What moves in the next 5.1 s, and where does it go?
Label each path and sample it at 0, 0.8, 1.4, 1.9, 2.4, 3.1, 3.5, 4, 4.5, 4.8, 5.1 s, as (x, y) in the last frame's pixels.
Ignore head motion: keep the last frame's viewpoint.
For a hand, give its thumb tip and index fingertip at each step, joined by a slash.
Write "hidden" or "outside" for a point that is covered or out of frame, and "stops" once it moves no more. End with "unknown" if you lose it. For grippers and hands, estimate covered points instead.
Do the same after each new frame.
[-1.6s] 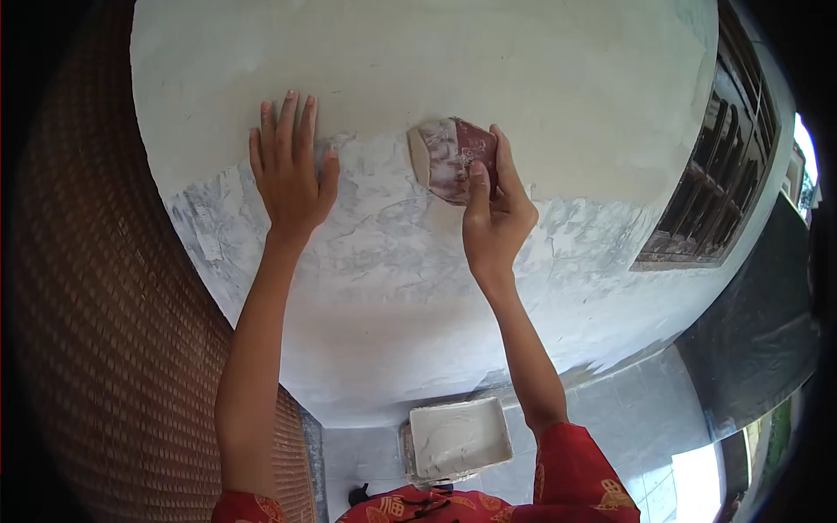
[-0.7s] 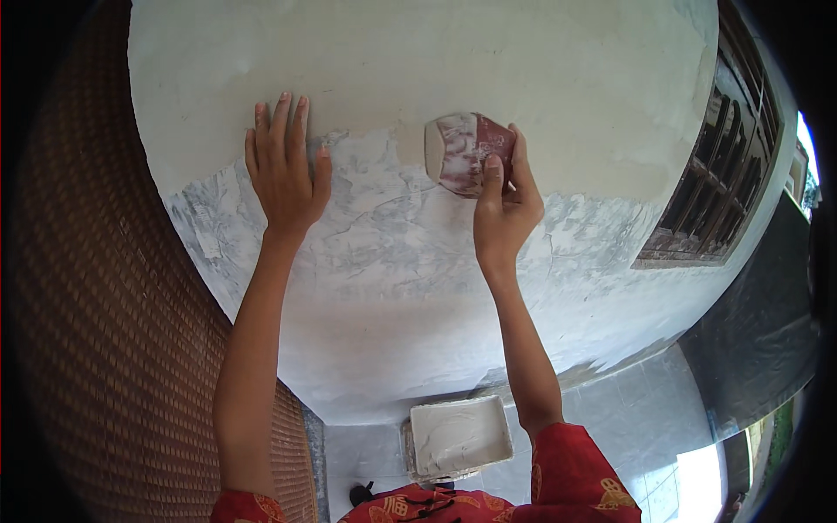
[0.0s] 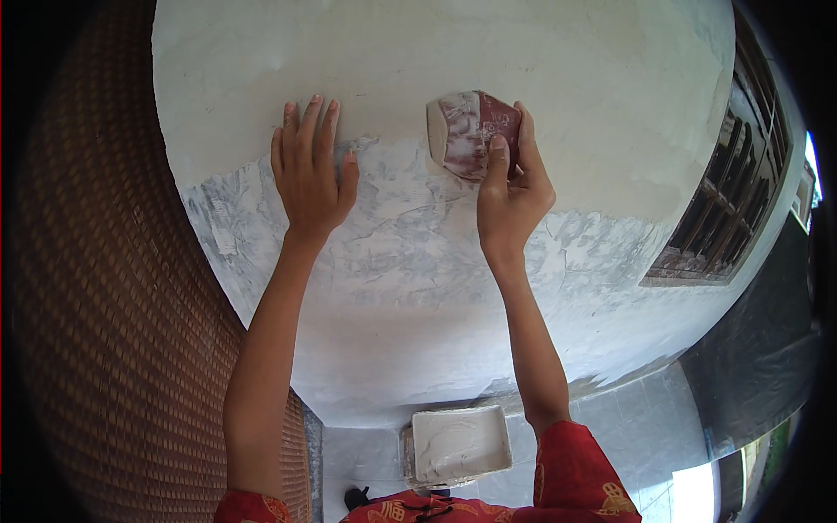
red plaster-covered scraper: (472, 133) (512, 126) (478, 160) (517, 155) (543, 180) (566, 173) (598, 173) (589, 176) (586, 189) (518, 175) (515, 171)
right hand: (503, 144)/(519, 111) (531, 134)/(554, 102) (512, 171)/(531, 143) (539, 166)/(559, 144) (563, 189)/(580, 170) (587, 186)/(604, 168) (609, 185)/(627, 169) (598, 184)/(615, 167) (597, 200)/(613, 184) (541, 184)/(558, 166) (539, 181)/(556, 160)

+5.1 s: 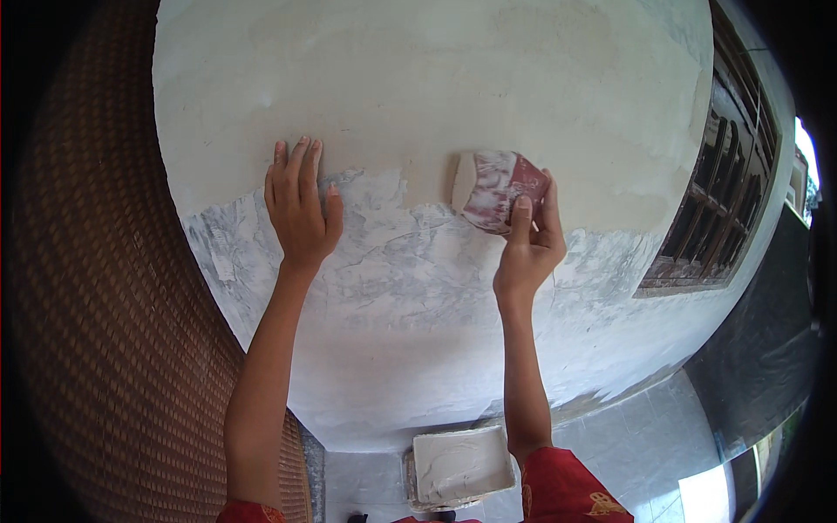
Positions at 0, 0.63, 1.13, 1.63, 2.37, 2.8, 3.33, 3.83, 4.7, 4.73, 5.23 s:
red plaster-covered scraper: (498, 191) (446, 175) (457, 192) (468, 187) (538, 188) (527, 170) (533, 178) (560, 193) (563, 216) (573, 216) (576, 191)
right hand: (522, 200)/(539, 177) (480, 182)/(499, 158) (495, 198)/(513, 172) (504, 196)/(521, 169) (552, 196)/(570, 176) (550, 179)/(570, 157) (543, 184)/(562, 159) (574, 206)/(591, 186) (583, 226)/(598, 208) (582, 223)/(598, 204) (587, 200)/(602, 182)

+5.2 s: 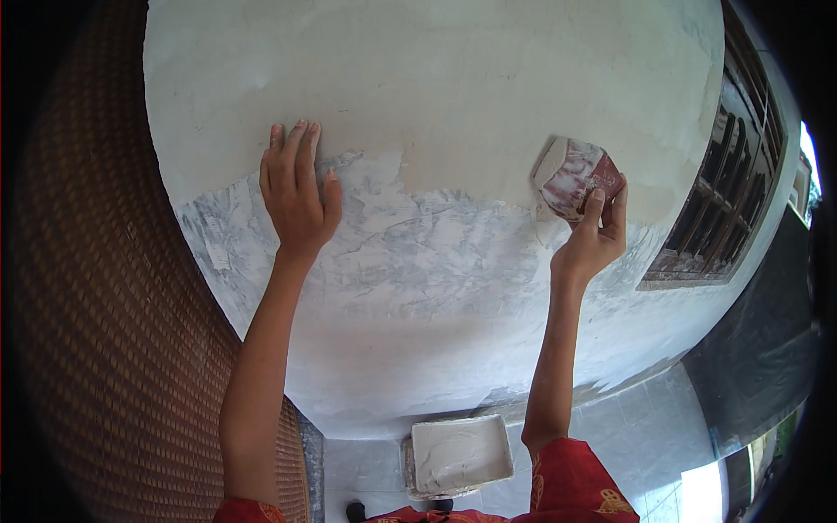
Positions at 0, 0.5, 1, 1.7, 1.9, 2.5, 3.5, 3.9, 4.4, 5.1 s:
red plaster-covered scraper: (577, 178) (569, 184) (581, 196) (568, 182) (543, 176) (550, 267) (518, 457) (478, 468) (451, 474) (450, 480)
left hand: (326, 168)/(312, 126) (326, 170)/(316, 127) (323, 169)/(312, 128) (325, 165)/(315, 122) (328, 170)/(315, 120) (330, 272)/(300, 207) (426, 478)/(413, 460) (419, 489)/(402, 480) (424, 485)/(407, 488) (429, 488)/(417, 487)
right hand: (588, 187)/(604, 169) (580, 196)/(596, 178) (595, 205)/(608, 190) (591, 197)/(604, 180) (577, 189)/(581, 172) (583, 288)/(604, 256) (527, 458)/(533, 446) (488, 465)/(488, 457) (459, 470)/(452, 463) (458, 476)/(450, 472)

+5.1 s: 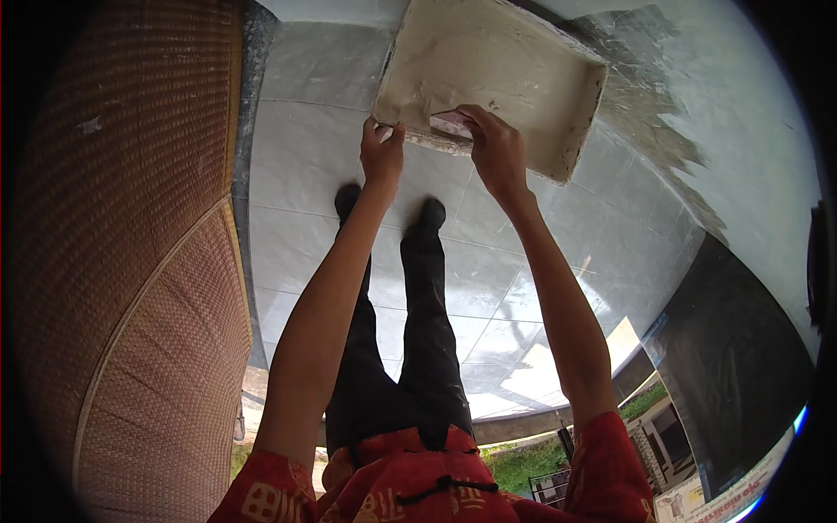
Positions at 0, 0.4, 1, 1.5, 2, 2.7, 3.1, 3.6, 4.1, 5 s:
red plaster-covered scraper: (454, 124) (467, 124) (650, 40) hidden hidden hidden hidden hidden hidden hidden
left hand: (405, 124)/(385, 114) (406, 124)/(381, 113) outside unknown
right hand: (472, 125)/(462, 108) (481, 117)/(473, 97) (723, 85)/(689, 37) unknown

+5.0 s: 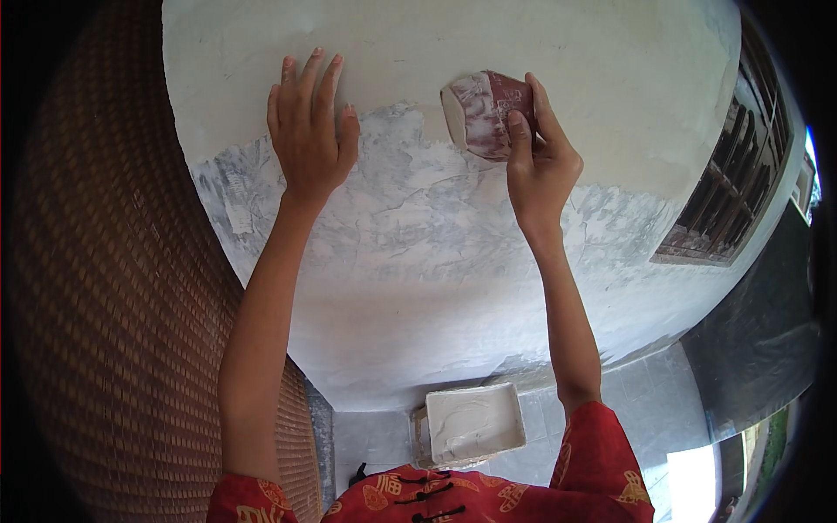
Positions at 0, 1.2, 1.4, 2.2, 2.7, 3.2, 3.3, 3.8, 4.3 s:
red plaster-covered scraper: (488, 115) (480, 113) (452, 105) (476, 134) (541, 144) (457, 122) (468, 113) (547, 106) (510, 132)
right hand: (518, 120)/(530, 84) (511, 118)/(524, 86) (494, 103)/(508, 72) (515, 140)/(530, 109) (555, 147)/(571, 120) (497, 126)/(514, 93) (501, 117)/(518, 86) (563, 110)/(581, 86) (548, 141)/(566, 114)

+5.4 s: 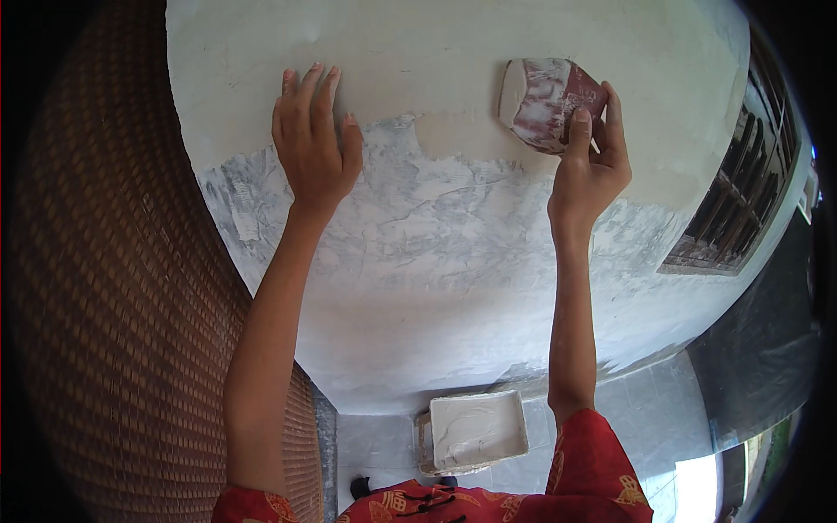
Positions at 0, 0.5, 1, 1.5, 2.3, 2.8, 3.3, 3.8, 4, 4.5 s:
red plaster-covered scraper: (551, 103) (452, 124) (487, 87) (557, 128) (574, 154) (541, 151) (477, 141) (463, 135) (560, 145) (552, 152)
left hand: (344, 114)/(334, 72) (340, 114)/(331, 71) (347, 118)/(341, 73) (357, 120)/(353, 75) (347, 122)/(342, 78) (345, 121)/(339, 77) (341, 124)/(334, 80) stops
right hand: (566, 108)/(580, 80) (491, 109)/(492, 71) (518, 83)/(522, 46) (576, 133)/(593, 107) (587, 163)/(603, 143) (565, 161)/(583, 138) (518, 148)/(534, 118) (500, 141)/(517, 112) (581, 154)/(599, 135) (570, 158)/(587, 139)

